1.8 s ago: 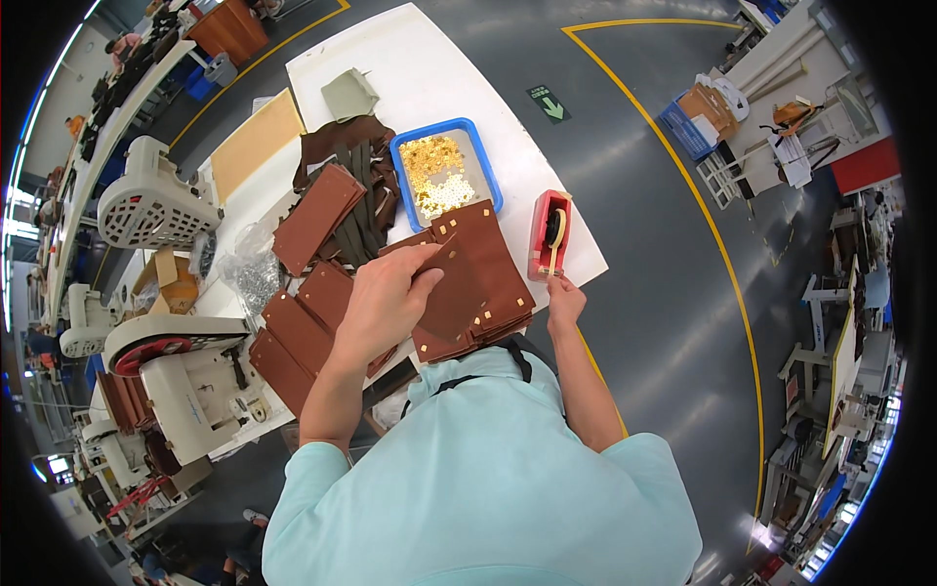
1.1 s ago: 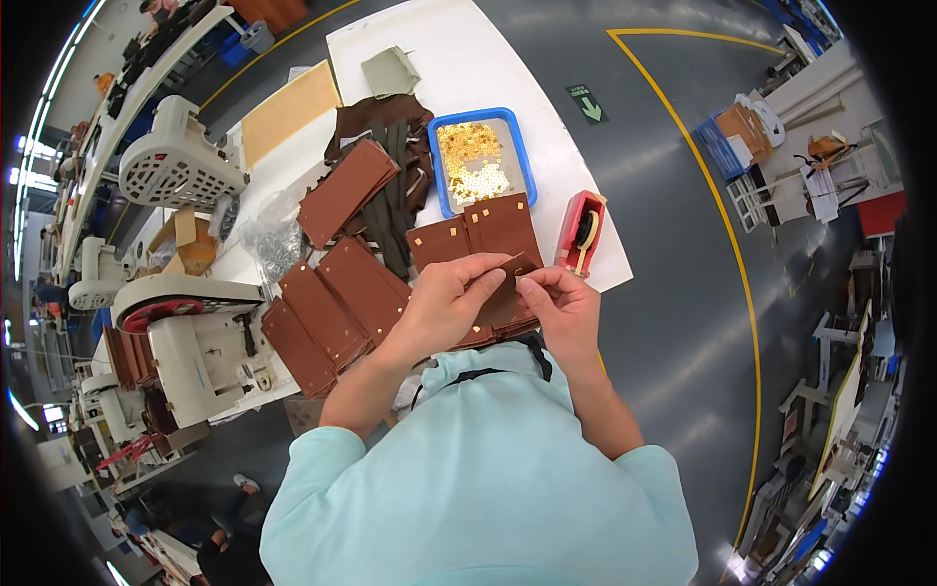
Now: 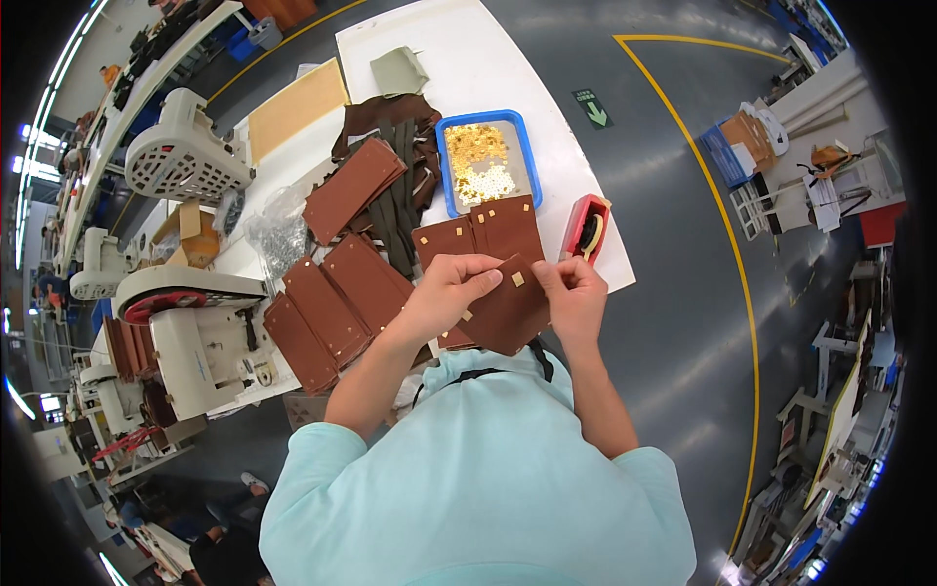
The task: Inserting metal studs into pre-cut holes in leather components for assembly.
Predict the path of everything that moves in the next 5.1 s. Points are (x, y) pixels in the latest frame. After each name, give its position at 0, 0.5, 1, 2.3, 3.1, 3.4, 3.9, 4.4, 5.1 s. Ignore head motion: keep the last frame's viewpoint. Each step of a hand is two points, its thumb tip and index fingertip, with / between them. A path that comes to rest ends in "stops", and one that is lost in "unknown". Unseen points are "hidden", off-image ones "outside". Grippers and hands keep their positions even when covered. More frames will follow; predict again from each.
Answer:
brown leather panel with studs: (505, 306) (456, 312) (455, 253) stops
brown leather panel with studs: (370, 286) (370, 286) (371, 286) (469, 273) (498, 277) (495, 278) (502, 284) (478, 268) (496, 278)
left hand: (497, 275)/(509, 272) (469, 258)/(469, 261) (376, 279)/(346, 272) (433, 249)/(439, 245) (487, 261)/(500, 272) (487, 264)/(501, 276) (476, 259)/(490, 264) (454, 256)/(455, 252) (467, 251)/(482, 234)
right hand: (530, 276)/(541, 276) (524, 299)/(520, 287) (554, 265)/(566, 250) (580, 280)/(578, 284) (507, 272)/(505, 273) (505, 273)/(503, 272) (519, 264)/(524, 271) (575, 268)/(581, 269) (575, 280)/(573, 281)

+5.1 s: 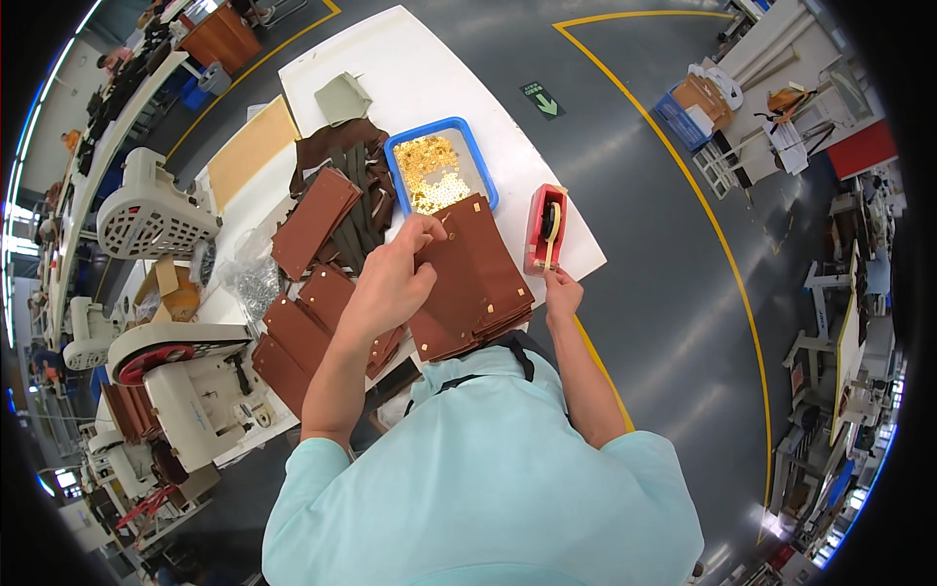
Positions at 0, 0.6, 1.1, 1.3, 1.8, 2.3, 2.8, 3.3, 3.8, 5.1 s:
brown leather panel with studs: (447, 284) (464, 284) (466, 288) (468, 288) (469, 297) (466, 302) (442, 340) (449, 306) (452, 299) (467, 270)
left hand: (424, 262)/(436, 244) (450, 267)/(455, 250) (462, 277)/(466, 265) (461, 277)/(466, 263) (462, 287)/(465, 273) (409, 277)/(418, 268) (446, 329)/(450, 309) (426, 297)/(429, 290) (434, 281)/(434, 274) (451, 272)/(470, 283)
right hand: (547, 272)/(545, 273) (524, 267)/(520, 267) (478, 277)/(476, 278) (478, 275)/(476, 277) (479, 279)/(482, 281) (541, 260)/(549, 247) (481, 311)/(479, 308) (544, 261)/(553, 262) (548, 266)/(547, 270) (466, 278)/(464, 281)

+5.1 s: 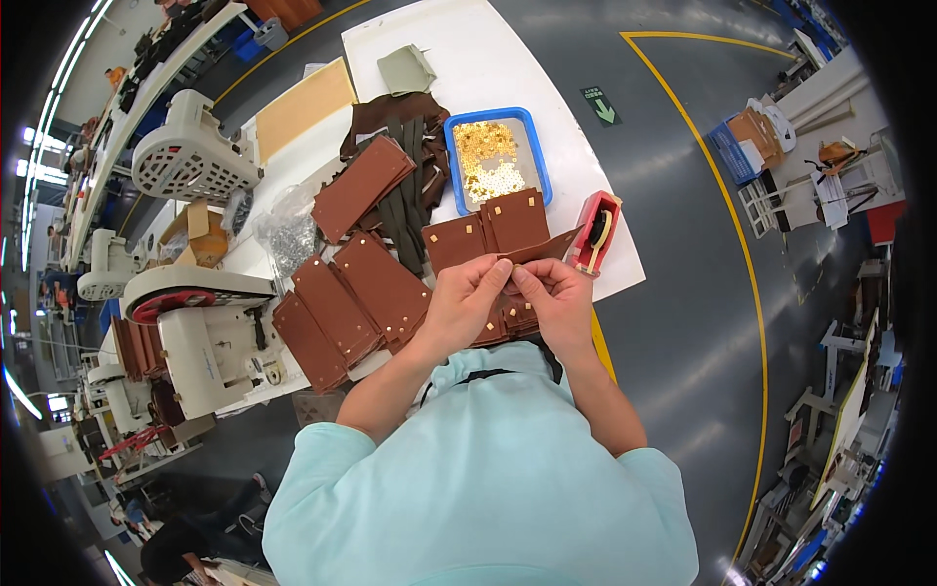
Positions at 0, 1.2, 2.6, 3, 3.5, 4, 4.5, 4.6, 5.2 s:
brown leather panel with studs: (520, 264) (489, 268) (520, 269) (512, 273) (513, 281) (508, 309) (468, 281) stops
left hand: (505, 263)/(521, 277) (471, 249)/(469, 241) (503, 263)/(510, 247) (505, 275)/(513, 256) (500, 275)/(509, 259) (484, 270)/(489, 268) (395, 279)/(368, 274) (385, 272)/(353, 273) (354, 255)/(341, 260)
right hand: (518, 271)/(514, 274) (585, 263)/(588, 267) (521, 271)/(516, 269) (524, 269)/(517, 267) (527, 267)/(524, 276) (545, 306)/(543, 294) (568, 254)/(578, 244) (586, 256)/(603, 246) (598, 266)/(606, 265)

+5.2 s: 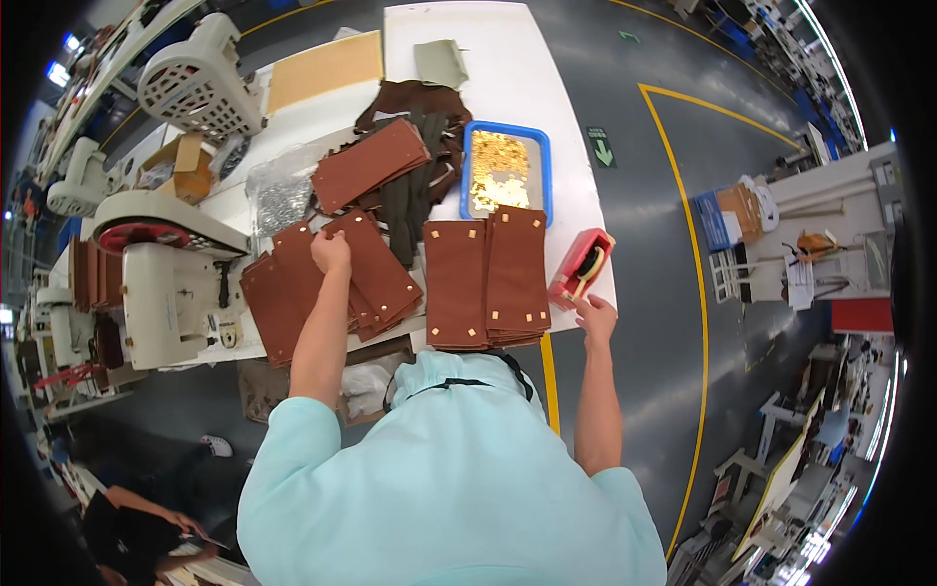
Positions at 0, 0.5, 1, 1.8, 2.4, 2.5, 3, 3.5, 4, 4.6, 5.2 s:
brown leather panel with studs: (369, 267) (408, 252) (523, 264) (566, 280) (567, 278) (565, 273) (563, 283) (573, 266) (608, 263) (597, 261) (588, 279)
left hand: (339, 232)/(324, 233) (361, 230)/(356, 225) (454, 244)/(456, 237) (512, 272)/(523, 272) (510, 276)/(520, 268) (504, 268)/(515, 260) (482, 262)/(484, 245) (464, 252)/(480, 227) (486, 243)/(497, 209) (504, 237)/(503, 235) (524, 274)/(528, 266)
right hand: (576, 296)/(583, 296) (569, 299)/(567, 299) (565, 306)/(566, 307) (528, 284)/(521, 285) (523, 280)/(523, 286) (528, 278)/(530, 286) (566, 293)/(571, 295) (565, 295)/(560, 298) (560, 300)/(555, 305) (572, 296)/(566, 296) (535, 279)/(529, 282)

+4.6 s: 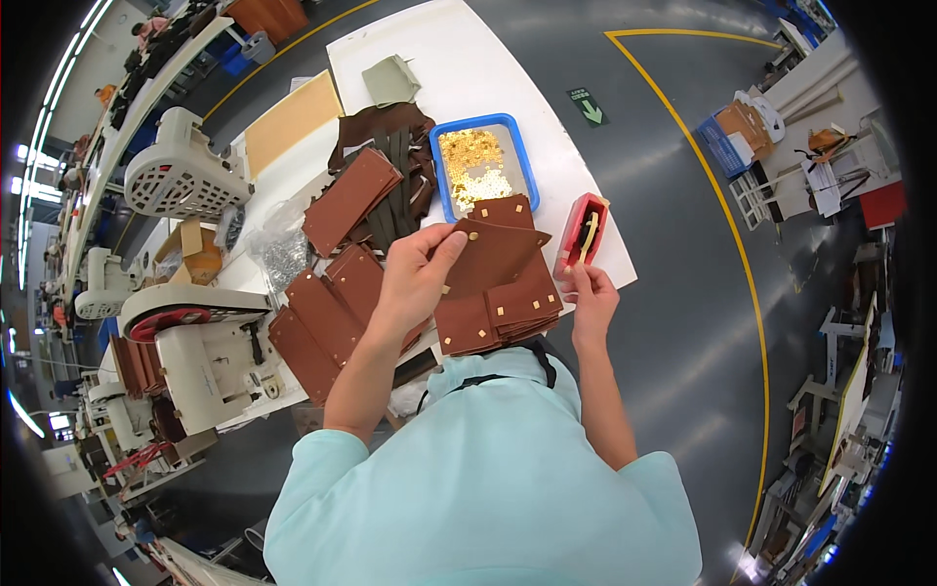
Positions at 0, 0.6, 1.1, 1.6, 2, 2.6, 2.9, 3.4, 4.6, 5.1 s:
brown leather panel with studs: (488, 256) (497, 271) (496, 282) (495, 305) (471, 300) (459, 263) (458, 266) (467, 246) (494, 256) (494, 255)
left hand: (462, 239)/(466, 235) (491, 271)/(496, 260) (488, 279)/(494, 267) (459, 273)/(465, 261) (440, 278)/(448, 255) (426, 264)/(396, 220) (464, 284)/(464, 263) (440, 233)/(446, 220) (474, 258)/(489, 257) (477, 259)/(489, 255)
right hand: (572, 271)/(568, 273) (507, 271)/(505, 275) (504, 273)/(504, 277) (579, 255)/(589, 252) (573, 269)/(577, 269) (574, 274)/(572, 276) (571, 277)/(571, 277) (576, 276)/(574, 281) (496, 267)/(497, 267) (497, 261)/(497, 264)

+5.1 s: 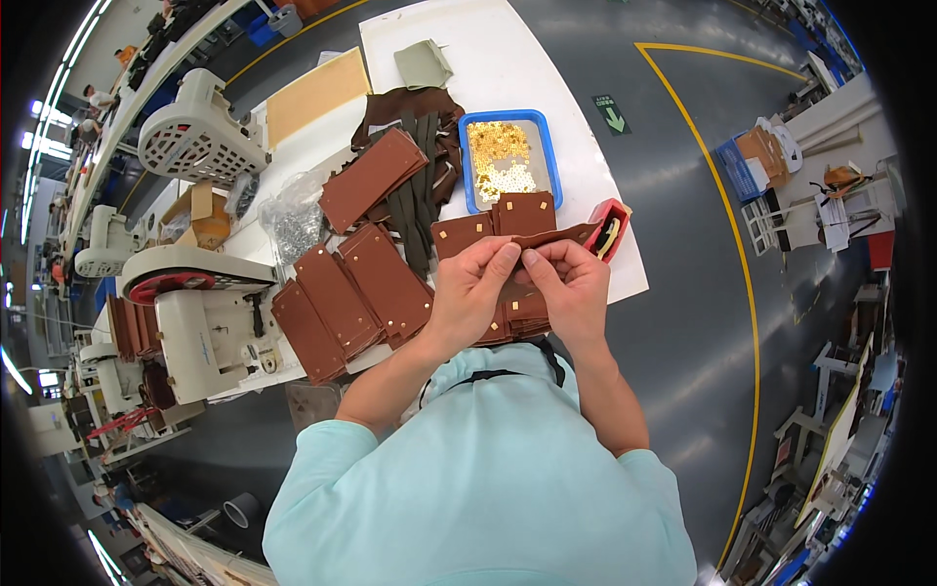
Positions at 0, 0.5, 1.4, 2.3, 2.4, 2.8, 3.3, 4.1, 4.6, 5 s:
brown leather panel with studs: (527, 248) (503, 265) (479, 238) (509, 248) (506, 248) (517, 251) (520, 247) (524, 276) (514, 317) (477, 283)
left hand: (512, 250)/(521, 247) (467, 232)/(461, 209) (463, 232)/(460, 223) (466, 214)/(481, 208) (464, 216)/(479, 209) (494, 237)/(506, 226) (511, 254)/(522, 238) (486, 246)/(503, 241) (467, 280)/(469, 276) (456, 281)/(454, 269)
right hand: (529, 254)/(528, 257) (605, 257)/(606, 257) (587, 276)/(587, 275) (589, 282)/(589, 284) (589, 289)/(591, 291) (556, 256)/(552, 253) (530, 249)/(526, 249) (585, 239)/(583, 253) (530, 304)/(527, 292) (500, 278)/(496, 271)

